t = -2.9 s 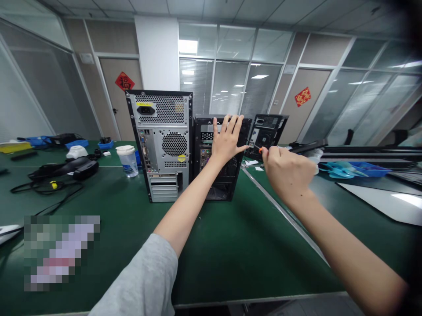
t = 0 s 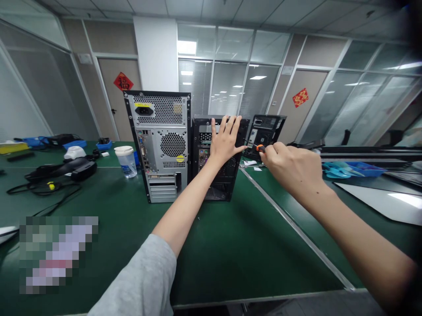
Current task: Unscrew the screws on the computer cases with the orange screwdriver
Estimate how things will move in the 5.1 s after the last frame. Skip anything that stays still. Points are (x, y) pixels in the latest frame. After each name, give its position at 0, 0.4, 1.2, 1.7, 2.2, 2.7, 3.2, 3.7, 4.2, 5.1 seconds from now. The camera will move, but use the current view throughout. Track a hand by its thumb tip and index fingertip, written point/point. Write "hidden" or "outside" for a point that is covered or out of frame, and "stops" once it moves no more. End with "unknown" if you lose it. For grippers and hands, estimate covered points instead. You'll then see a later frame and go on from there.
right hand: (267, 153)/(271, 161) (266, 154)/(270, 162) (262, 153)/(268, 162) (264, 152)/(272, 160) (261, 155)/(272, 155) (269, 158)/(275, 149) (270, 153)/(264, 159) (267, 152)/(262, 154) (263, 152)/(265, 156) (276, 153)/(268, 157)

